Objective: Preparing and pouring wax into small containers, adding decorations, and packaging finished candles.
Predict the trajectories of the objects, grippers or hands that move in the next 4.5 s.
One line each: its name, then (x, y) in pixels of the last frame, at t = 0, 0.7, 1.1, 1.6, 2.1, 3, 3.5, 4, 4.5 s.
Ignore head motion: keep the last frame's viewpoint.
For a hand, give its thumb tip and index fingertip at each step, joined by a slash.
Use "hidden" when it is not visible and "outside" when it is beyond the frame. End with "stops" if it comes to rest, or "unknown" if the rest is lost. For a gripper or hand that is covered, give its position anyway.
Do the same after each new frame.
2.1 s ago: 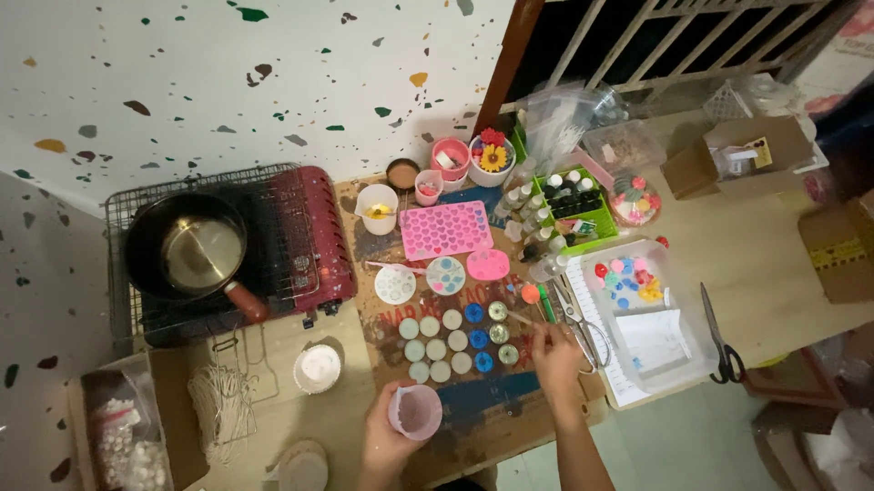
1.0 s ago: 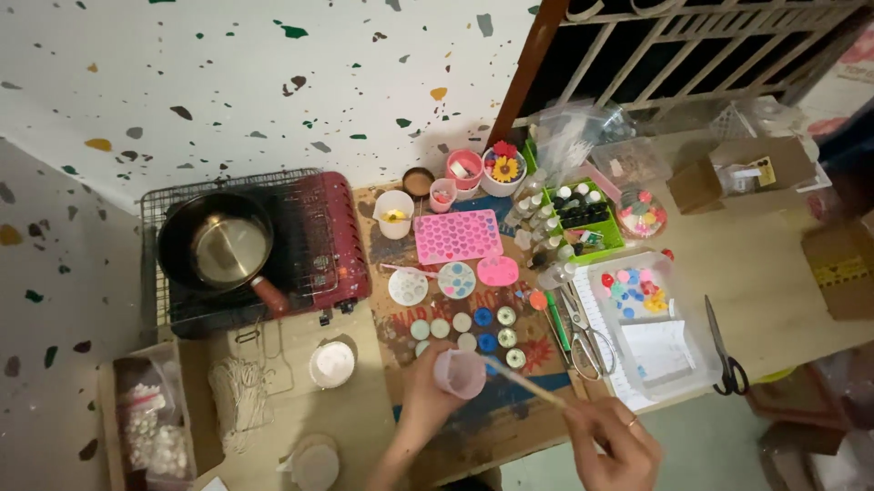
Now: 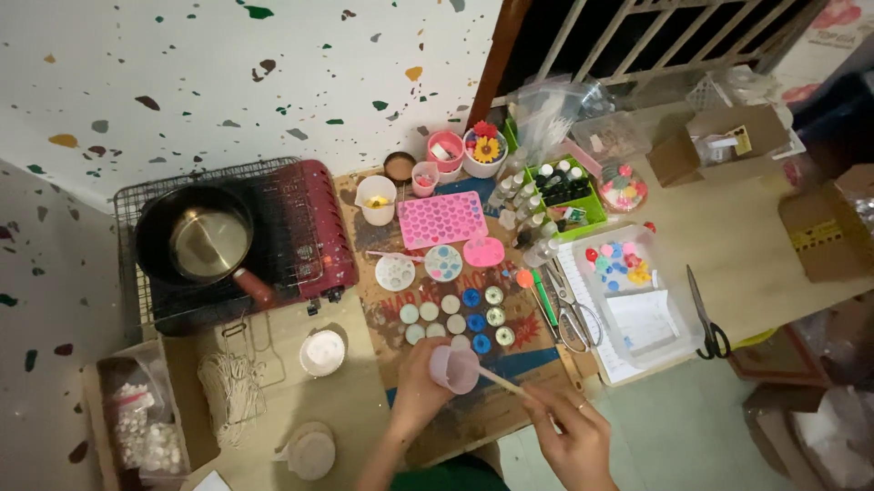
translucent pink pouring cup: (455, 368) (441, 378) (439, 378) (439, 377) (441, 371) (455, 373) (441, 371) (423, 380) (419, 377)
thin wooden stick: (500, 381) (528, 327) (527, 325) (527, 324) (540, 331) (498, 402) (493, 397) (580, 326) (579, 329)
left hand: (461, 379)/(450, 344) (449, 397)/(434, 357) (448, 397)/(431, 357) (449, 397)/(432, 358) (452, 389)/(434, 351) (463, 384)/(448, 348) (450, 388)/(434, 349) (436, 401)/(419, 365) (434, 399)/(402, 358)
right hand: (529, 404)/(530, 391) (555, 337)/(552, 336) (552, 337)/(549, 333) (549, 337)/(547, 331) (569, 356)/(568, 356) (527, 416)/(528, 409) (535, 404)/(536, 401) (589, 346)/(587, 336) (587, 345)/(586, 343)

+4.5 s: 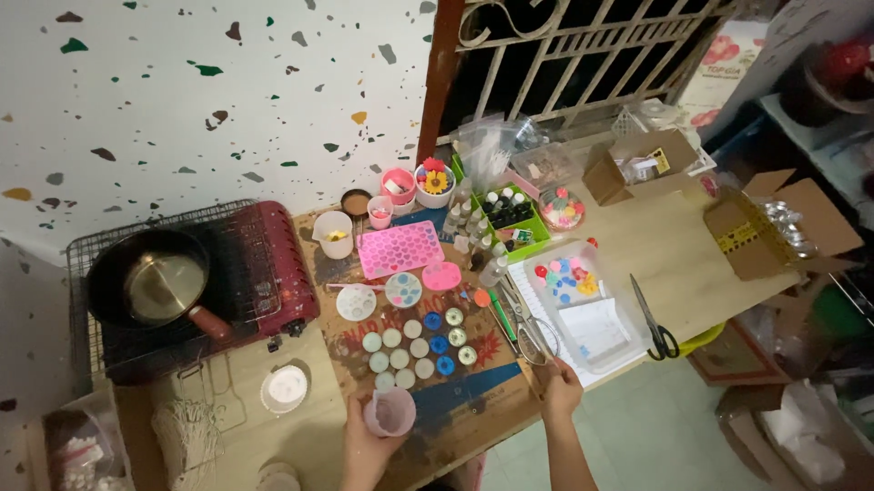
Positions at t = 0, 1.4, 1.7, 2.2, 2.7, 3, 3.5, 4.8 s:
translucent pink pouring cup: (391, 412) (338, 404) (322, 405) (327, 414) (290, 387) (293, 389) (286, 387) (282, 383)
left hand: (407, 433)/(372, 394) (367, 416)/(333, 398) (348, 415)/(313, 397) (350, 419)/(317, 400) (316, 392)/(279, 381) (316, 400)/(281, 387) (311, 396)/(271, 385) (346, 474)/(342, 432)
right hand: (553, 362)/(553, 361) (518, 407)/(520, 400) (510, 409)/(512, 404) (508, 407)/(510, 401) (508, 415)/(508, 402) (509, 419)/(509, 404) (502, 404)/(508, 400) (351, 464)/(341, 425)

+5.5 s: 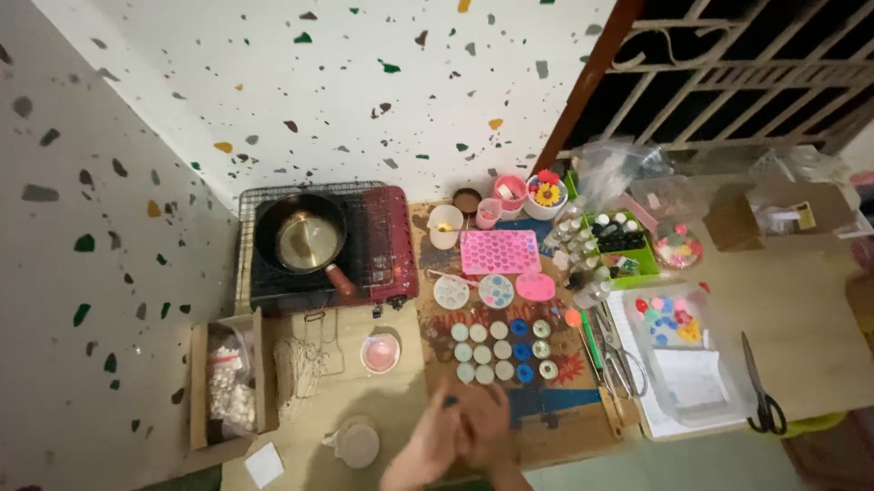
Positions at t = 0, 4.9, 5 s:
small aluminium tealight cup: hidden outside (871, 308)
right hand: (456, 426)/(452, 400) outside outside

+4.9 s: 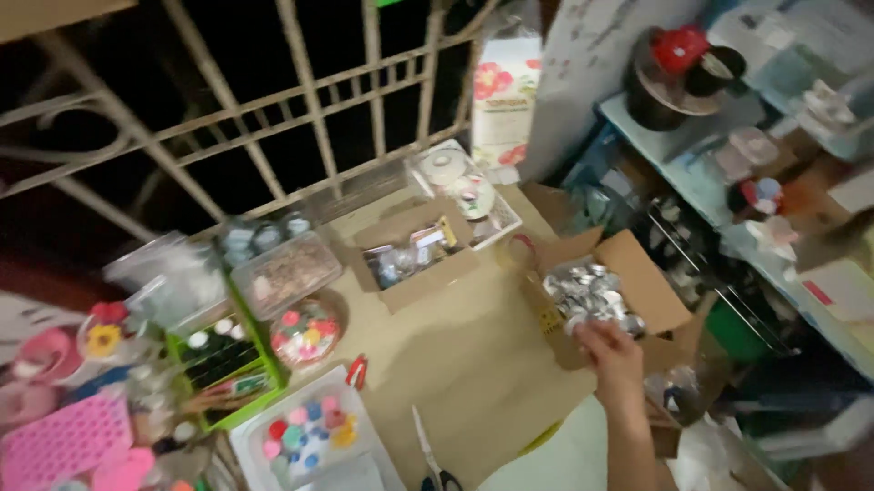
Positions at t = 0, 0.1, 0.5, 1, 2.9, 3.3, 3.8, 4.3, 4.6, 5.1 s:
small aluminium tealight cup: (579, 327) (530, 347) outside outside outside hidden hidden hidden hidden hidden
right hand: (582, 333)/(584, 328) (534, 354)/(536, 342) outside outside outside outside outside outside outside outside

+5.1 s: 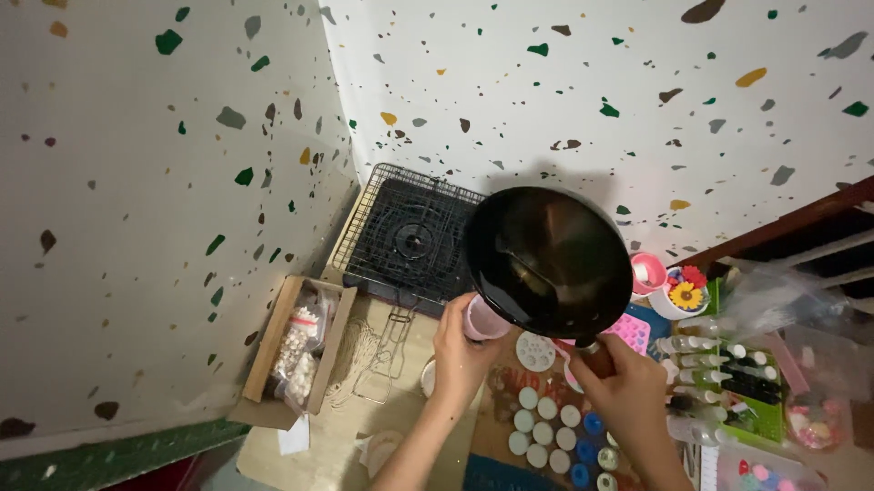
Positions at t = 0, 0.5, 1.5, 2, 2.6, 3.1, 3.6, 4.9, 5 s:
translucent pink pouring cup: (486, 318) (476, 328) (408, 365) (476, 386) (494, 253) (486, 232) (492, 239) (502, 466) (504, 469)
black saucepan with wooden handle: (549, 262) (539, 246) (425, 227) stops
left hand: (500, 335)/(477, 297) (492, 349)/(466, 307) (440, 377)/(394, 347) (461, 406)/(461, 367) (447, 409)/(427, 380) (427, 401)/(405, 371) (431, 401)/(412, 373) (521, 444)/(494, 420) (521, 449)/(499, 415)
right hand: (575, 358)/(585, 342) (559, 350)/(565, 349) (445, 274)/(443, 286) (454, 413)/(477, 362) (501, 278)/(505, 235) (491, 247)/(490, 215) (491, 264)/(497, 221) outside/(554, 472) outside/(569, 475)

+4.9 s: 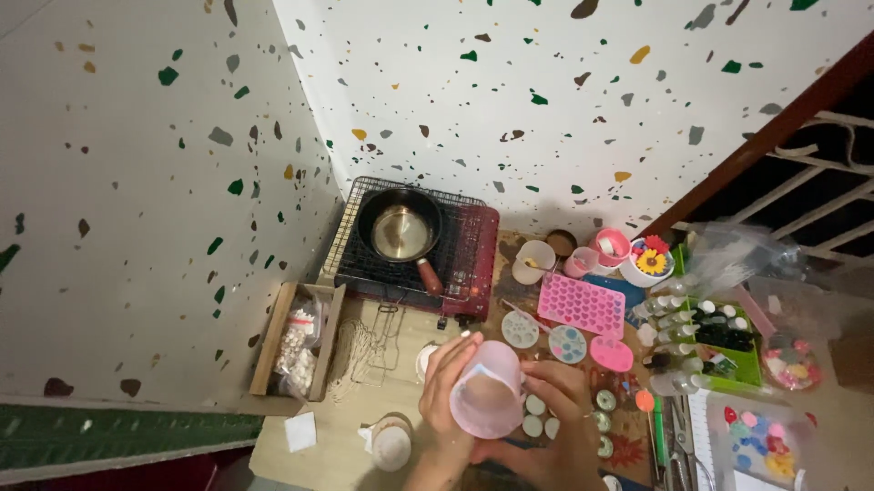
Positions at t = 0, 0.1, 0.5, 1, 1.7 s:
translucent pink pouring cup: (488, 391) (488, 390) (512, 376) (418, 340) (383, 290)
left hand: (504, 374)/(475, 350) (503, 375)/(477, 343) (528, 405)/(499, 344) (441, 366)/(413, 339) (403, 319)/(372, 297)
right hand: (471, 452)/(528, 379) (483, 452)/(542, 383) (507, 446)/(576, 390) outside/(492, 448) outside

